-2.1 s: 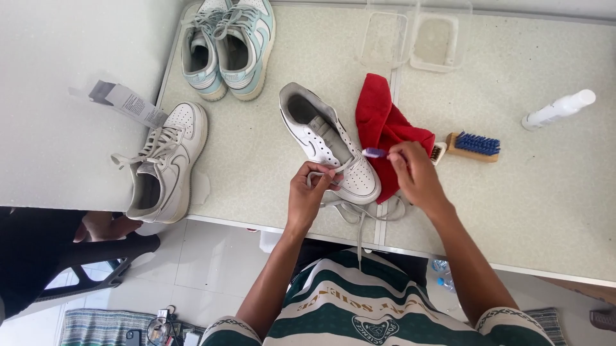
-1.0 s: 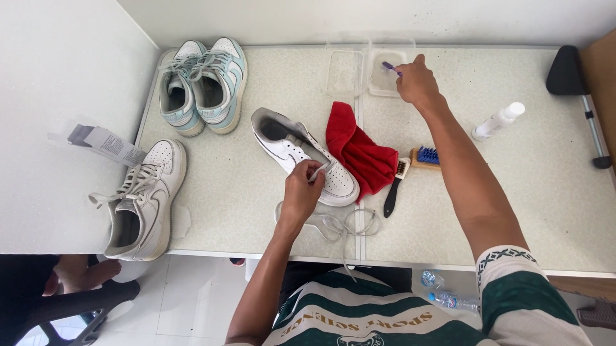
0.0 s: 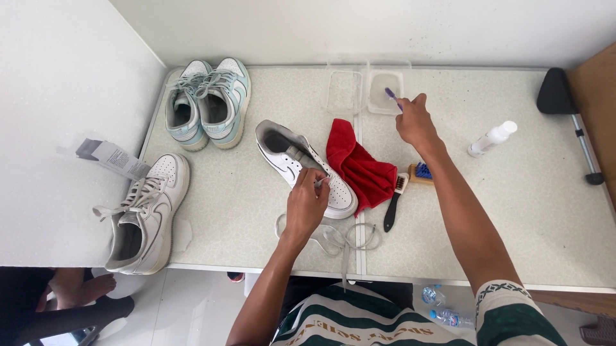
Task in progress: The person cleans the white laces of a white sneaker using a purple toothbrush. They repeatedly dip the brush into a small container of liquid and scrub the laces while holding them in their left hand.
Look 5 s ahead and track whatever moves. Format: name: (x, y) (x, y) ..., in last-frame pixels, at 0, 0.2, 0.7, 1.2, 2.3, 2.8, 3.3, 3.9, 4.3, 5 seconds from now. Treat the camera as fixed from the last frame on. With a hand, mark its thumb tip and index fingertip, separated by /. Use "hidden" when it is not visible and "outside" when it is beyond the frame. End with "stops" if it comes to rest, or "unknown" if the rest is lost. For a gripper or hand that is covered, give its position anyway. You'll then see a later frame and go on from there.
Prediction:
purple toothbrush: (398, 102) (399, 101) (401, 98) (403, 102) (403, 107) (397, 126) (391, 139) (350, 179) (338, 180) (347, 173)
white shoelace: (325, 219) (322, 219) (320, 220) (327, 225) (325, 229) (320, 222) (318, 216) (315, 221) (309, 221) (306, 221)
left hand: (326, 182)/(325, 181) (324, 182)/(323, 182) (321, 183)/(322, 180) (325, 184)/(325, 182) (321, 191)/(316, 175) (317, 196)/(313, 175) (316, 194)/(316, 172) (314, 191)/(317, 177) (312, 191)/(314, 186) (311, 191)/(311, 188)
right hand: (401, 117)/(401, 104) (403, 116)/(402, 104) (406, 110)/(403, 97) (407, 120)/(406, 103) (407, 122)/(405, 108) (400, 140)/(399, 124) (397, 160)/(397, 136) (355, 182)/(348, 174) (343, 183)/(335, 180) (342, 176)/(343, 175)

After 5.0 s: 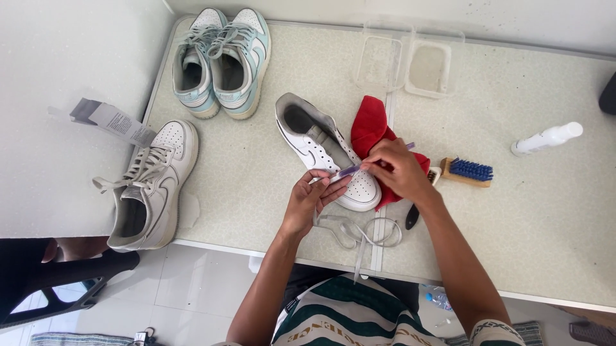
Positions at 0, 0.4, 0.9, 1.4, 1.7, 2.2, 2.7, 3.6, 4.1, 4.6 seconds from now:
purple toothbrush: (371, 161) (366, 162) (357, 170) (357, 173) (359, 172) (354, 179) (359, 177) (367, 167) (361, 168) (359, 168)
left hand: (327, 178)/(327, 174) (326, 177)/(326, 173) (325, 178)/(325, 173) (322, 181)/(324, 175) (321, 183)/(321, 176) (320, 188)/(320, 179) (324, 189)/(324, 181) (316, 196)/(319, 188) stops
right hand: (364, 164)/(365, 163) (359, 168)/(361, 166) (348, 176)/(353, 174) (348, 182)/(350, 179) (351, 180)/(353, 178) (349, 185)/(351, 182) (352, 182)/(354, 181) (360, 170)/(365, 170) (355, 171)/(358, 170) (354, 171)/(356, 170)

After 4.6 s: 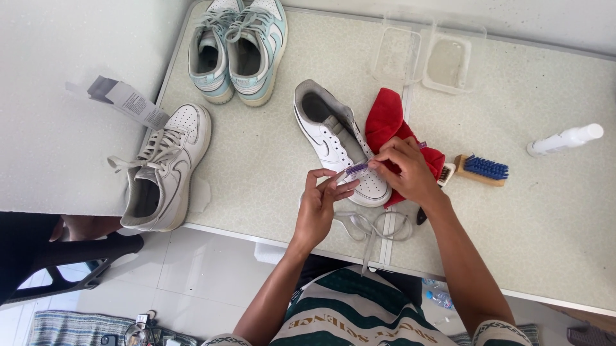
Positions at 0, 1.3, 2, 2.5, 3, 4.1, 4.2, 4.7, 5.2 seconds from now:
purple toothbrush: (376, 161) (368, 171) (375, 167) (373, 170) (370, 172) (372, 169) (378, 165) (372, 169) (373, 170)
right hand: (371, 164)/(373, 163) (361, 177)/(363, 175) (369, 172)/(373, 171) (365, 177)/(369, 174) (362, 180)/(366, 177) (367, 175)/(371, 174) (371, 169)/(375, 169) (365, 174)/(369, 172) (365, 176)/(371, 177)

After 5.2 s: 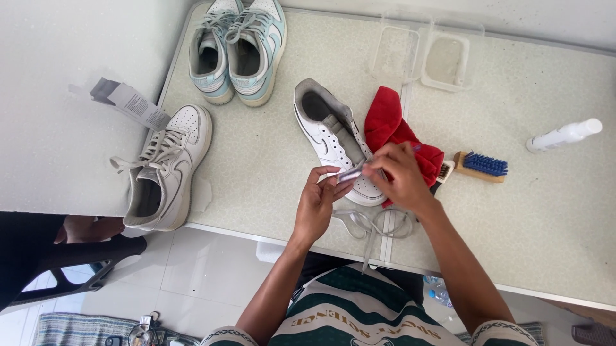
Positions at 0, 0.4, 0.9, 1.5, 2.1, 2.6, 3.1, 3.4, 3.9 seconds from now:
purple toothbrush: (372, 166) (394, 151) (395, 152) (369, 167) (360, 178) (356, 180) (361, 177) (373, 162) (375, 163)
white shoelace: (329, 188) (332, 185) (330, 179) (324, 205) stops
left hand: (331, 182)/(337, 171) (329, 184)/(334, 173) (323, 178)/(328, 168) (331, 195)/(332, 169) stops
right hand: (363, 173)/(370, 173) (384, 151)/(388, 153) (386, 152)/(389, 155) (362, 171)/(364, 170) (353, 186)/(358, 184) (348, 188)/(354, 186) (355, 184)/(361, 182) (366, 169)/(370, 168) (368, 168)/(373, 168)

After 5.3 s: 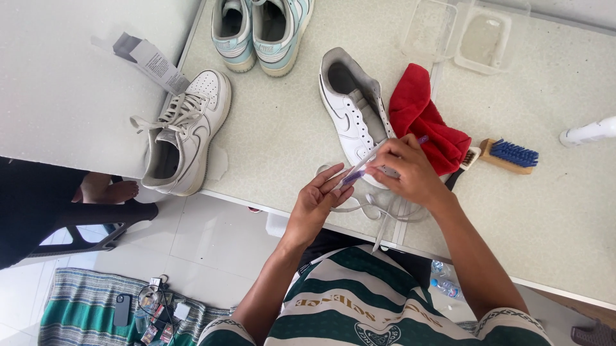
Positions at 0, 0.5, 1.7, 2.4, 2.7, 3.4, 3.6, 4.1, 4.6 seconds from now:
purple toothbrush: (375, 163) (384, 156) (389, 156) (383, 161) (401, 146) (387, 159) (397, 160) (400, 155) (386, 149)
white shoelace: (336, 190) (338, 187) (346, 188) (345, 188) (344, 187) (349, 190) (348, 189) (331, 185) (333, 184)
left hand: (340, 194)/(343, 165) (340, 191)/(346, 161) (349, 194)/(355, 160) (346, 192)/(353, 160) (344, 193)/(352, 160) (352, 180)/(351, 187) (345, 172)/(343, 185) (331, 179)/(321, 190) (337, 181)/(337, 190)
right hand: (367, 170)/(372, 169) (376, 162)/(381, 160) (376, 166)/(384, 160) (370, 171)/(378, 166) (385, 154)/(391, 146) (381, 166)/(373, 163) (387, 167)/(380, 162) (392, 164)/(381, 140) (374, 154)/(365, 136)

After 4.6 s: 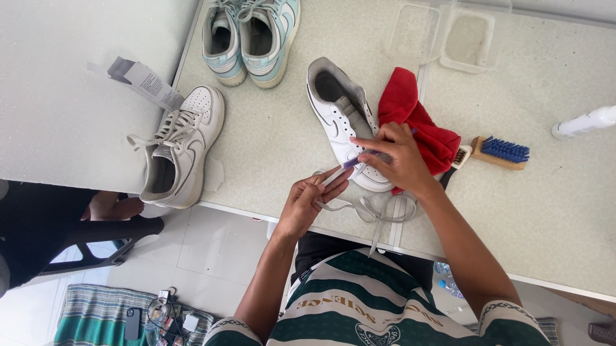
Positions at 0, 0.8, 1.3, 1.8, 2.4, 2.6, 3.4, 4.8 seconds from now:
purple toothbrush: (372, 152) (382, 149) (368, 168) (369, 170) (372, 163) (371, 165) (395, 150) (403, 169)
white shoelace: (321, 189) (325, 187) (327, 189) (327, 189) (326, 186) (325, 186) (325, 183) (334, 198)
left hand: (325, 186)/(326, 195) (327, 187)/(333, 195) (334, 187)/(335, 197) (333, 188)/(327, 200) (328, 188)/(328, 199) (330, 187)/(332, 197) (327, 183)/(331, 193) (327, 199)/(321, 213)
right hand: (361, 158)/(351, 141) (367, 155)/(376, 114) (352, 180)/(360, 133) (348, 183)/(361, 137) (351, 173)/(370, 126) (348, 175)/(371, 124) (375, 150)/(398, 109) (383, 167)/(382, 152)

